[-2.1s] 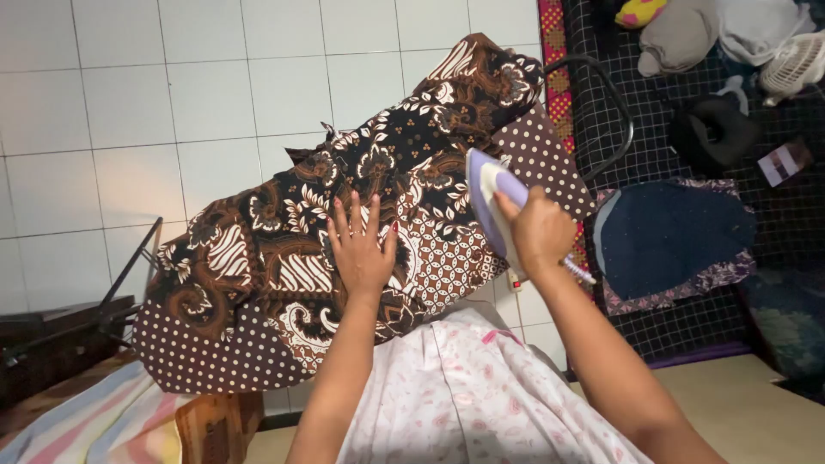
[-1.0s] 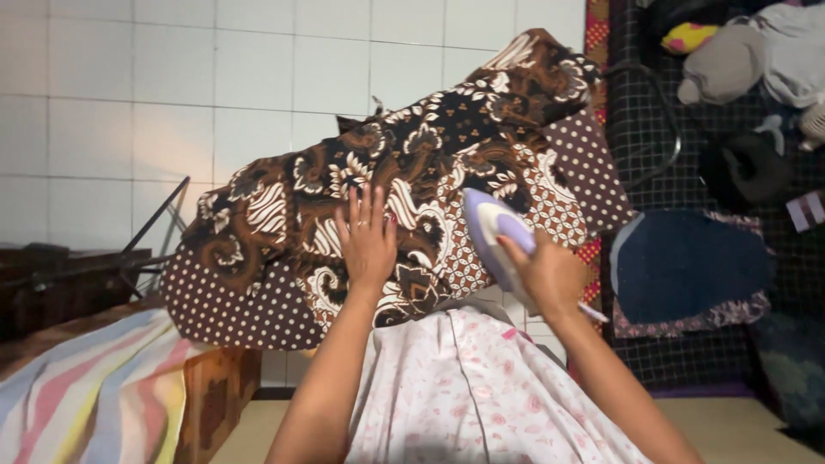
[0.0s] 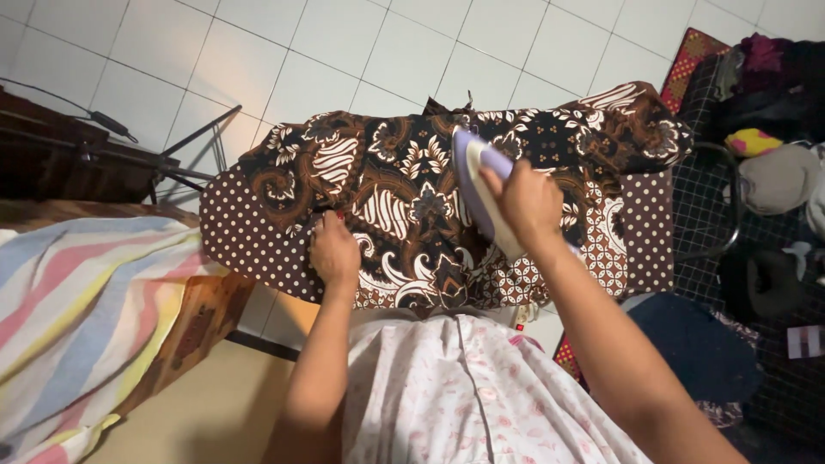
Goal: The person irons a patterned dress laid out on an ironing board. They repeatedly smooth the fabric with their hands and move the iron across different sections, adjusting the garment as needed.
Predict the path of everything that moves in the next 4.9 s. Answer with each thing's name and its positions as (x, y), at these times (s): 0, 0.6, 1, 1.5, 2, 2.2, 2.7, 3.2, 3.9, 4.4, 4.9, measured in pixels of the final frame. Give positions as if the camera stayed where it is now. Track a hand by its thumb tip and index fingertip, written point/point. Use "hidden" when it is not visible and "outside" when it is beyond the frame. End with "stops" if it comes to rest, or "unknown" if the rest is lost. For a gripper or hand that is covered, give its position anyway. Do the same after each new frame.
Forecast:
purple and white iron: (487, 188) (432, 159) (418, 156) (429, 228) (419, 157) (426, 161) (432, 268) (448, 255) (605, 242) (500, 264) (431, 199)
brown and black batik dress: (445, 200) (441, 200) (461, 193) (473, 192) (465, 201) (470, 202) (483, 194) (470, 196) (464, 196) stops
left hand: (338, 221)/(334, 220) (338, 211)/(337, 218) (336, 185)/(335, 199) (333, 192)/(325, 197) (362, 291)/(361, 297) (348, 294)/(348, 297) (353, 297)/(351, 304) (336, 263)/(328, 267) (329, 201)/(321, 207) (325, 214)/(316, 222) (318, 215)/(318, 219)
right hand: (483, 170)/(512, 187) (420, 141)/(452, 144) (403, 143)/(433, 139) (419, 240)/(448, 213) (403, 151)/(429, 133) (409, 156)/(427, 131) (416, 286)/(442, 263) (446, 257)/(479, 253) (613, 229)/(646, 252) (504, 257)/(531, 265) (425, 184)/(455, 187)

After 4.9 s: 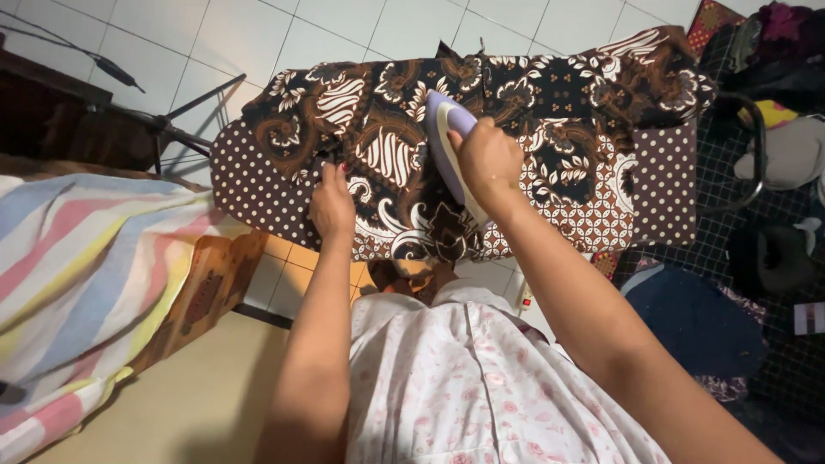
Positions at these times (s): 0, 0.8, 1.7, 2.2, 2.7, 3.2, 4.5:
purple and white iron: (456, 150) (445, 190) (411, 233) (375, 235) (401, 284) (631, 203) (760, 173)
brown and black batik dress: (477, 152) (482, 149) (488, 153) (488, 153) (488, 153) (479, 155) (471, 178)
left hand: (339, 169)/(338, 175) (362, 246)/(356, 249) (340, 262)/(337, 269) (316, 289)/(319, 292) (272, 268)/(274, 269) (370, 210)/(350, 203) (331, 213)/(331, 204)
right hand: (450, 133)/(481, 137) (443, 178)/(473, 189) (401, 230)/(432, 235) (351, 236)/(370, 236) (371, 289)/(387, 279) (634, 198)/(676, 200) (641, 224)/(638, 231)

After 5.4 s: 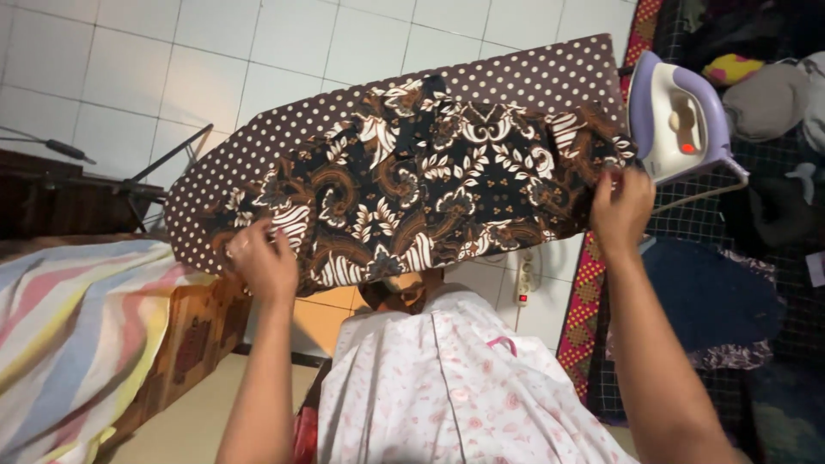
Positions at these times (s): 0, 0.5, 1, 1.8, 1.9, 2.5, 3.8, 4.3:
purple and white iron: (677, 121) (677, 121) (702, 114) (664, 107) (584, 143) (494, 158) (506, 121) (492, 150)
left hand: (282, 234)/(269, 222) (355, 186)/(316, 155) (447, 125)/(439, 117) (453, 117)/(440, 104) (447, 112)/(435, 102) (452, 104)/(445, 91) (386, 128)/(394, 116) (405, 157)/(396, 167)
right hand: (605, 175)/(610, 175) (603, 146)/(627, 146) (701, 103)/(746, 96) (665, 99)/(704, 108) (584, 147)/(625, 146) (491, 148)/(518, 166) (504, 95)/(532, 113) (497, 137)/(526, 157)

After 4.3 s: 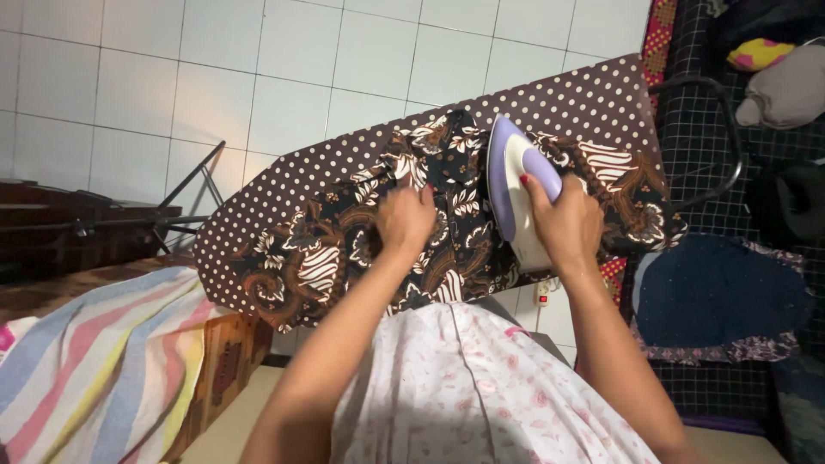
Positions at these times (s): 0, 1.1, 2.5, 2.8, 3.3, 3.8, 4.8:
purple and white iron: (520, 188) (520, 217) (466, 166) (440, 136) (478, 164) (474, 137) (414, 159)
left hand: (425, 189)/(416, 199) (467, 179)/(451, 180) (421, 166)/(391, 135) (409, 177)/(388, 147) (400, 152)/(390, 158) (395, 147)/(387, 153) (363, 161)/(353, 172)
right hand: (526, 179)/(555, 195) (523, 212)/(550, 227) (459, 162)/(490, 159) (429, 124)/(460, 120) (473, 151)/(503, 158) (470, 113)/(500, 118) (405, 153)/(436, 149)

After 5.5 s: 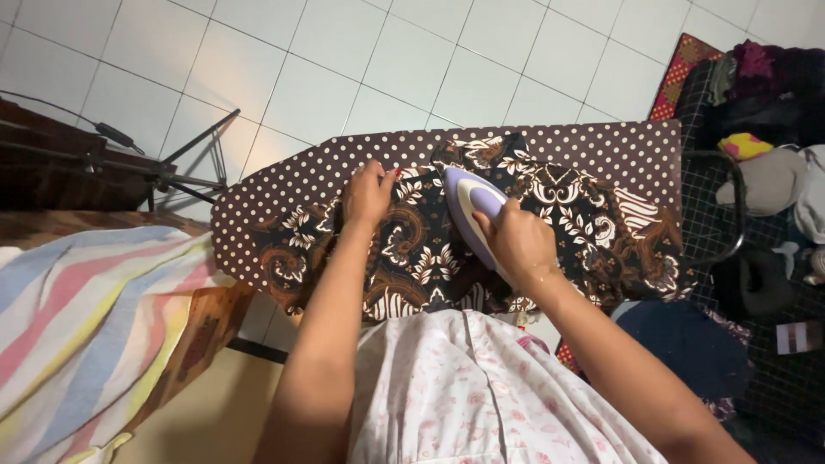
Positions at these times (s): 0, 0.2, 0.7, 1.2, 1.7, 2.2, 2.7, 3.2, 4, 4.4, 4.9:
purple and white iron: (477, 215) (472, 206) (451, 164) (469, 268) (435, 210) (404, 204) (416, 265) (424, 177) (634, 232) (765, 201) (740, 201)
brown and black batik dress: (477, 236) (477, 236) (487, 238) (487, 229) (489, 231) (483, 225) (489, 222) (480, 233) (474, 234) stops
left hand: (393, 173)/(380, 177) (385, 173)/(373, 186) (372, 188)/(363, 189) (366, 184)/(358, 185) (362, 186)/(354, 193) (334, 191)/(331, 193) (335, 192)/(328, 195) (339, 203)/(328, 200) (489, 237)/(485, 196) (501, 254)/(509, 221) (426, 209)/(410, 178)
right hand: (476, 216)/(508, 220) (469, 200)/(501, 205) (446, 145)/(474, 152) (468, 271)/(498, 278) (432, 205)/(462, 216) (405, 204)/(433, 207) (400, 275)/(433, 276) (413, 171)/(440, 176) (629, 230)/(658, 239) (769, 204)/(799, 204) (744, 196)/(777, 181)

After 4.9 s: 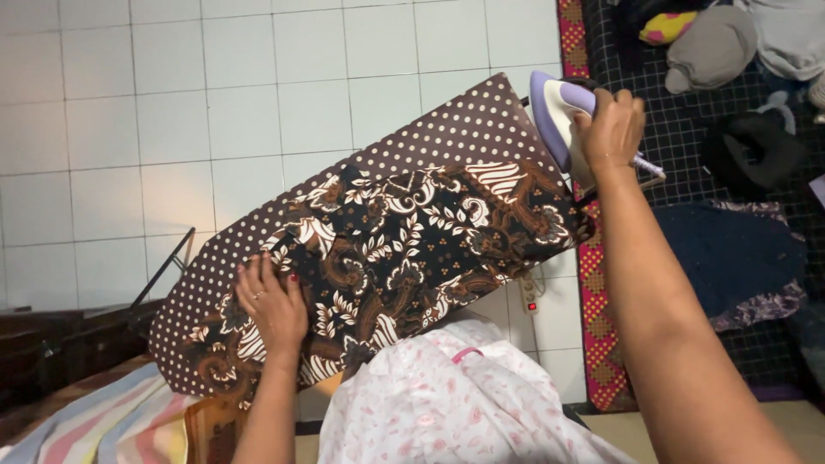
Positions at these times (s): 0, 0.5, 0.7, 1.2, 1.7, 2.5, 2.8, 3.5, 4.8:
brown and black batik dress: (376, 264) (373, 271) (380, 271) (354, 233) (354, 217) (376, 237) (371, 221) (391, 232) (389, 225)
left hand: (291, 275)/(264, 255) (267, 285)/(243, 274) (252, 287)/(240, 284) (167, 225)/(160, 226) (218, 225)/(154, 197) (213, 274)/(211, 259) (202, 254)/(146, 238) (260, 295)/(254, 299) (404, 310)/(400, 298)
right hand: (576, 116)/(596, 90) (436, 179)/(443, 158) (427, 188)/(437, 174) (415, 77)/(425, 78) (390, 69)/(390, 28) (449, 128)/(450, 129) (447, 87)/(465, 75) (495, 175)/(511, 176) (408, 297)/(416, 291)

